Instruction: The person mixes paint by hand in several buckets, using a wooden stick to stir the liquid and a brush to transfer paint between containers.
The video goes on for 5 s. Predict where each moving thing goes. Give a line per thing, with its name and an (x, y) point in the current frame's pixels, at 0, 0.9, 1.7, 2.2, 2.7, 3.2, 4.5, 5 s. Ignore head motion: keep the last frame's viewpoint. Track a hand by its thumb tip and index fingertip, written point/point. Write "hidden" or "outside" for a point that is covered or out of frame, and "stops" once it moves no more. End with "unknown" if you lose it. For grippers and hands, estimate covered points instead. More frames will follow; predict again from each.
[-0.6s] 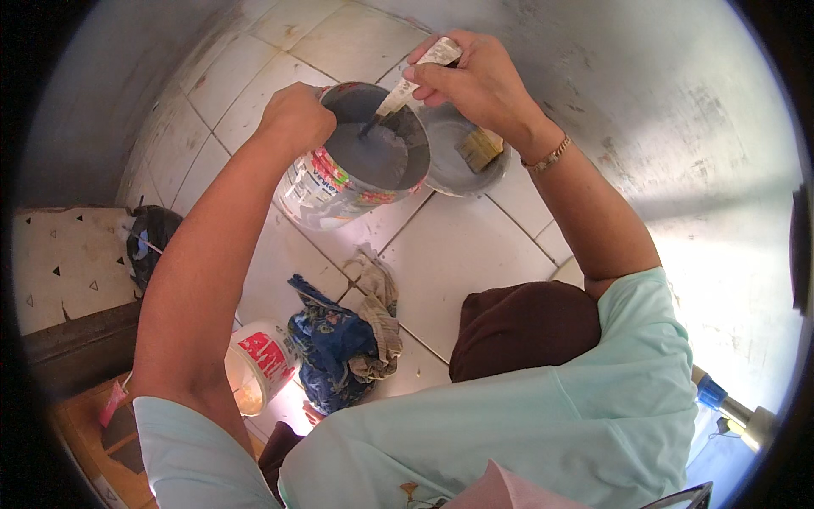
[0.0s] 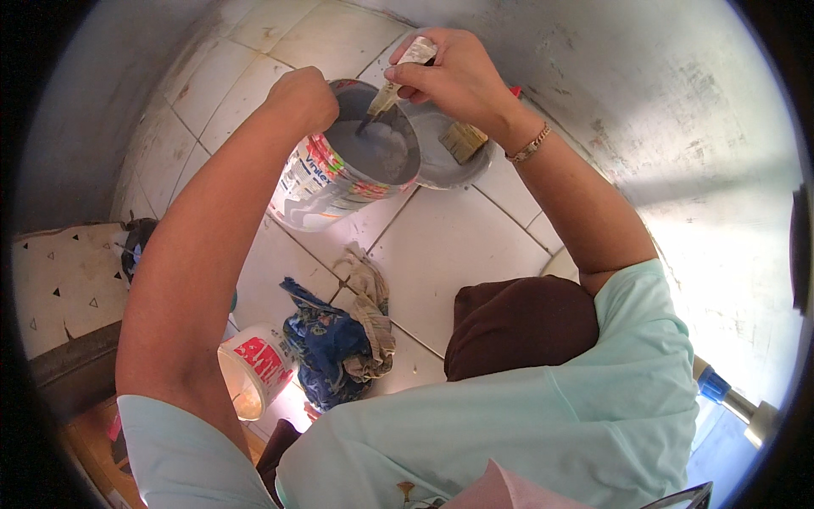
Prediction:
paint bucket with colorful label: (346, 155) (358, 154) (369, 147) (375, 144) (379, 142) (383, 141) (384, 144) (386, 150)
white-handled stirring tool: (392, 89) (404, 88) (418, 83) (422, 81) (425, 82) (428, 81) (429, 84) (425, 90)
left hand: (317, 108)/(311, 106) (342, 95)/(333, 91) (356, 88)/(350, 85) (368, 80)/(364, 73) (376, 76)/(369, 71) (380, 76)/(375, 70) (385, 78)/(378, 74) (385, 80)/(380, 75)
right hand: (391, 74)/(399, 69) (400, 72)/(408, 69) (419, 67)/(425, 63) (421, 65)/(428, 62) (421, 67)/(432, 62) (423, 67)/(432, 64) (432, 70)/(437, 72) (425, 77)/(434, 80)

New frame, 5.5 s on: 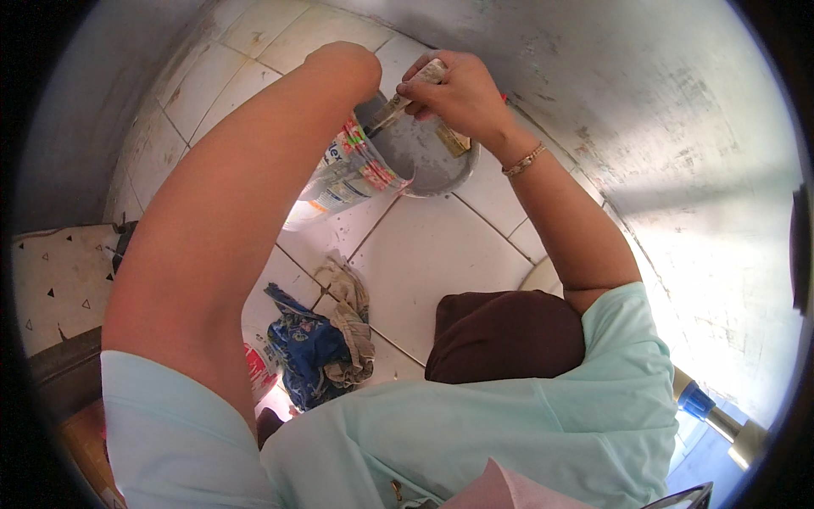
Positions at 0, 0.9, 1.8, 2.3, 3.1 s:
paint bucket with colorful label: (359, 160) (331, 151) (313, 163) (322, 146) (257, 143)
white-handled stirring tool: (401, 102) (486, 74) (301, 209) (329, 190) (266, 145)
left hand: (353, 87)/(345, 84) (284, 132)/(300, 120) (251, 175)/(269, 142) (265, 149)/(279, 120) (215, 180)/(223, 169)
right hand: (403, 90)/(409, 87) (502, 48)/(509, 49) (338, 70)/(352, 60) (332, 58)/(375, 88) (412, 94)/(405, 120)

